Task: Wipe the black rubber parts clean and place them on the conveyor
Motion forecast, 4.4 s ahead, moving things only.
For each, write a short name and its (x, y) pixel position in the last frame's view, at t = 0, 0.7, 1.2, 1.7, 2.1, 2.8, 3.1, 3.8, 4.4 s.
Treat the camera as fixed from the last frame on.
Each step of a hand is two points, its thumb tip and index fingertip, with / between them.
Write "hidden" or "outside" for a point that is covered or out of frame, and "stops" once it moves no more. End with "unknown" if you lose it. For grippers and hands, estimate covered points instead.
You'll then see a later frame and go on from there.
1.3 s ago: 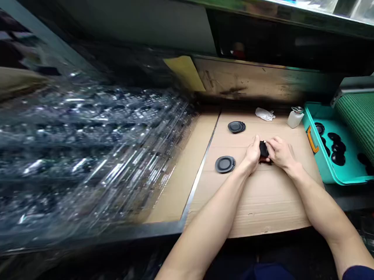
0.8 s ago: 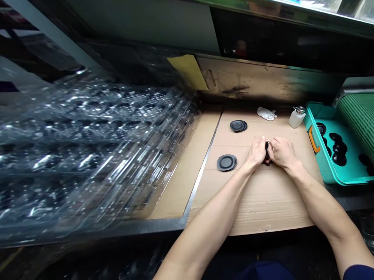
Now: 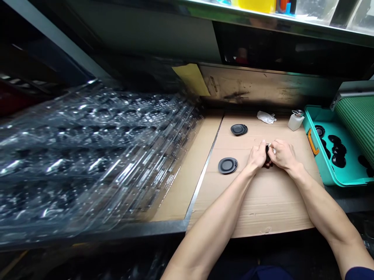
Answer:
round black rubber part: (267, 153) (267, 152) (267, 154) (268, 155) (267, 154) (257, 147) (257, 146) (264, 142) (262, 143)
small twisted white cloth: hidden (275, 149) (272, 149) (272, 149) (272, 148) (284, 143) (283, 142) (286, 152) (297, 153)
left hand: (266, 138)/(272, 155) (264, 137)/(272, 151) (266, 138)/(272, 155) (266, 140)/(273, 155) (265, 141)/(272, 155) (254, 141)/(263, 140) (254, 141)/(264, 141) (260, 136)/(271, 135) (255, 138)/(266, 135)
right hand: (270, 147)/(271, 151) (270, 147)/(269, 149) (271, 149)/(270, 152) (270, 148)/(270, 151) (270, 149)/(270, 152) (279, 139)/(279, 143) (278, 139)/(277, 143) (263, 147)/(263, 150) (260, 149)/(260, 153)

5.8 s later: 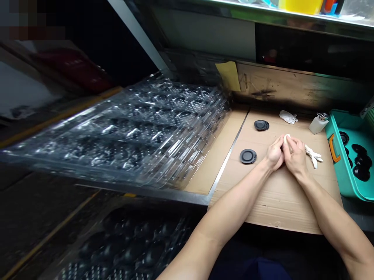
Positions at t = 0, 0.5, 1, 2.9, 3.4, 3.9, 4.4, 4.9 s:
round black rubber part: (267, 143) (243, 147) (248, 155) (245, 159) stops
round black rubber part: hidden hidden hidden (308, 147) (275, 141) (279, 144) stops
cream sponge pad: (287, 139) (283, 146) (284, 148) hidden (290, 140) (282, 139) (276, 145) (279, 144)
left hand: (282, 137)/(286, 131) (253, 145)/(248, 139) (254, 160)/(250, 152) (316, 141)/(316, 139) (271, 135)/(276, 134) (275, 136)/(281, 133) (275, 138)/(285, 135) (275, 138)/(284, 137)
right hand: (284, 145)/(283, 136) (281, 149)/(281, 145) (279, 152)/(278, 148) (275, 154)/(275, 147) (285, 144)/(287, 140) (282, 147)/(283, 139) (277, 147)/(277, 139) (279, 148)/(277, 141)

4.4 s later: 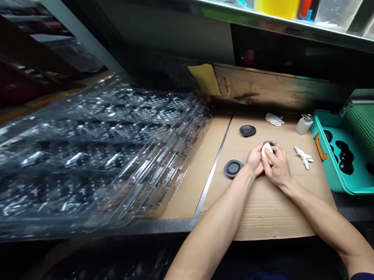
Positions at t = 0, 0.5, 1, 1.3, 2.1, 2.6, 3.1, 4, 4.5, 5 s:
cream sponge pad: (266, 149) (269, 148) (276, 153) (274, 158) (284, 145) (281, 158) stops
small twisted white cloth: (304, 156) (304, 156) (304, 156) (304, 156) (304, 156) (297, 147) (294, 141) (317, 112) (312, 113) (312, 113)
left hand: (264, 140)/(274, 137) (263, 141)/(273, 139) (262, 139)/(271, 138) (264, 141)/(273, 141) (257, 133)/(269, 136) (252, 133)/(271, 141) (268, 138)/(259, 129) (287, 152)/(273, 133) (288, 154)/(273, 131) (281, 143)/(279, 137)
right hand: (267, 150)/(266, 142) (269, 150)/(267, 144) (272, 152)/(273, 148) (271, 153)/(271, 153) (285, 142)/(285, 139) (296, 148)/(296, 145) (292, 142)/(290, 140) (318, 112)/(315, 114) (315, 116)/(313, 115) (315, 114)/(314, 112)

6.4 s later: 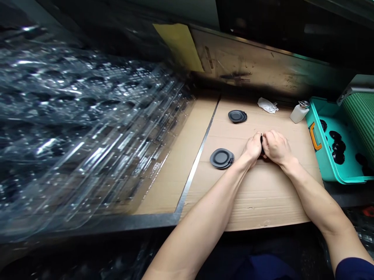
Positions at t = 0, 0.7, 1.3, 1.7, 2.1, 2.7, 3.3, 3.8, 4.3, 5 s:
round black rubber part: (262, 145) (265, 145) (258, 138) (256, 141) (259, 142) (263, 143) (265, 146) (267, 149) (268, 149) (234, 119)
small twisted white cloth: hidden hidden (284, 135) (283, 136) (281, 134) (283, 136) (276, 142) (272, 144) (276, 142) (306, 144)
left hand: (260, 132)/(266, 141) (261, 132)/(266, 140) (254, 131)/(266, 133) (252, 135)/(265, 135) (253, 133)/(268, 137) (259, 135)/(273, 140) (260, 133)/(275, 143) (265, 134)/(274, 147) (269, 136)/(276, 148) (238, 111)/(233, 114)
right hand: (265, 138)/(264, 141) (265, 138)/(264, 141) (279, 131)/(278, 133) (279, 132)/(278, 134) (275, 131)/(273, 132) (276, 133)/(276, 135) (272, 142)/(270, 144) (271, 143)/(269, 145) (275, 142)/(273, 144) (266, 147)/(267, 142)

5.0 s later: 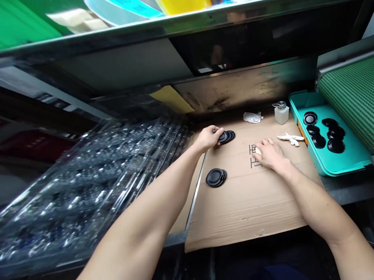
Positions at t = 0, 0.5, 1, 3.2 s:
round black rubber part: (223, 137) (227, 136) (246, 173) hidden
small stack of black rubber parts: (228, 137) (226, 139) (245, 176) hidden
left hand: (223, 129)/(220, 133) (237, 143)/(230, 132) (247, 220)/(261, 185) (263, 225)/(265, 222)
right hand: (253, 154)/(255, 149) (251, 163)/(253, 152) outside outside

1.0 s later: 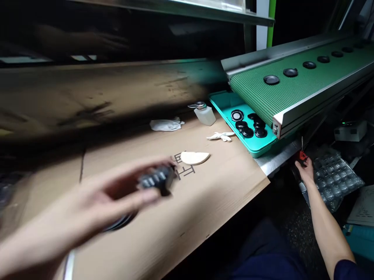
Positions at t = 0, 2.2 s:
orange-handled screwdriver: (303, 156) (235, 270)
left hand: (171, 221)/(187, 184) (220, 230)/(221, 227)
right hand: (298, 161)/(303, 157) (254, 262)/(259, 255)

